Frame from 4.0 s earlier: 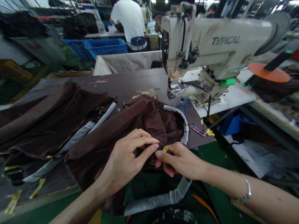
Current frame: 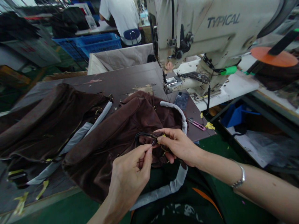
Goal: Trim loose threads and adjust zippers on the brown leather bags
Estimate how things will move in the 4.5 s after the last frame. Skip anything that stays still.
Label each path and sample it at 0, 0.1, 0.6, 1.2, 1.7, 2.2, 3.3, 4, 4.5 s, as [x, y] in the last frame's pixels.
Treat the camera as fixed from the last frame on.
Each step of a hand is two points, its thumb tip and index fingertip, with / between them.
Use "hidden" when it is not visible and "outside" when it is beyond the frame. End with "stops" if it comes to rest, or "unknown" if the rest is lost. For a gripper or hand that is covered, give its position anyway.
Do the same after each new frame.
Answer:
left hand: [153, 153]/[154, 149] [153, 152]/[154, 149] [151, 150]/[151, 148] [151, 150]/[151, 147] [152, 150]/[152, 148] [150, 151]/[151, 146] [149, 149]/[150, 146] [150, 144]/[150, 146] [155, 131]/[154, 136]
right hand: [158, 139]/[150, 135] [158, 139]/[150, 135] [159, 139]/[150, 135] [159, 139]/[149, 135] [159, 139]/[149, 134] [158, 138]/[148, 133] [158, 136]/[149, 132] [154, 138]/[146, 136] [153, 142]/[148, 144]

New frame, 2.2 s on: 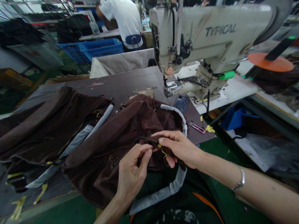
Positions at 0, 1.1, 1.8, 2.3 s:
left hand: [150, 154]/[152, 149] [150, 152]/[151, 149] [151, 147]/[151, 148] [156, 134]/[155, 139]
right hand: [158, 141]/[149, 136] [159, 139]/[150, 135] [155, 141]/[147, 139] [154, 144]/[149, 147]

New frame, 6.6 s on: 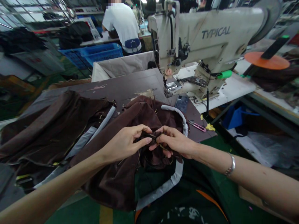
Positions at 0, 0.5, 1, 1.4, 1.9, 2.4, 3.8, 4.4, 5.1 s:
brown leather bag with wrapped strap: [130, 146] [127, 144] [125, 146] [125, 146] [124, 146] [124, 146] [125, 146] [126, 146] [129, 143]
hand sewing needle with thread: hidden hidden [158, 138] [159, 137] hidden hidden [151, 133] [152, 131] hidden
left hand: [151, 140]/[151, 134] [153, 137]/[150, 136] [158, 144]/[158, 147] [159, 143]/[159, 145] [160, 140]/[160, 144] [160, 138]/[158, 142] [159, 139]/[155, 143] [160, 137]/[157, 140] [156, 133]/[154, 131]
right hand: [157, 140]/[156, 136] [160, 138]/[158, 137] [160, 140]/[161, 138] [160, 140]/[163, 138] [163, 140]/[163, 140] [161, 139]/[162, 139] [161, 140]/[161, 141] [162, 137]/[161, 136] [161, 144]/[158, 135]

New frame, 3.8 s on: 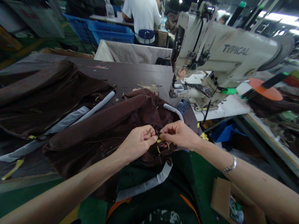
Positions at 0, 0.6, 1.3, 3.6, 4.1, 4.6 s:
brown leather bag with wrapped strap: [121, 136] [123, 136] [127, 133] [133, 136] stops
hand sewing needle with thread: [151, 129] [152, 127] hidden hidden hidden [117, 148]
left hand: [158, 137]/[153, 140] [160, 135]/[155, 137] [157, 130]/[154, 127] unknown
right hand: [160, 138]/[159, 139] [161, 136]/[161, 134] [160, 142]/[158, 132] [160, 131]/[157, 129] [163, 126]/[160, 124] [161, 130]/[159, 125]

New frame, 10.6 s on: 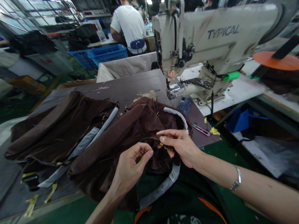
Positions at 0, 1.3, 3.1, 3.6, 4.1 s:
brown leather bag with wrapped strap: [131, 146] [130, 146] [130, 152] stops
hand sewing needle with thread: hidden hidden hidden [150, 138] [155, 143]
left hand: [152, 152]/[151, 151] [158, 135]/[159, 137] [140, 74]/[148, 86] [145, 141]/[143, 138] [154, 145]/[152, 147]

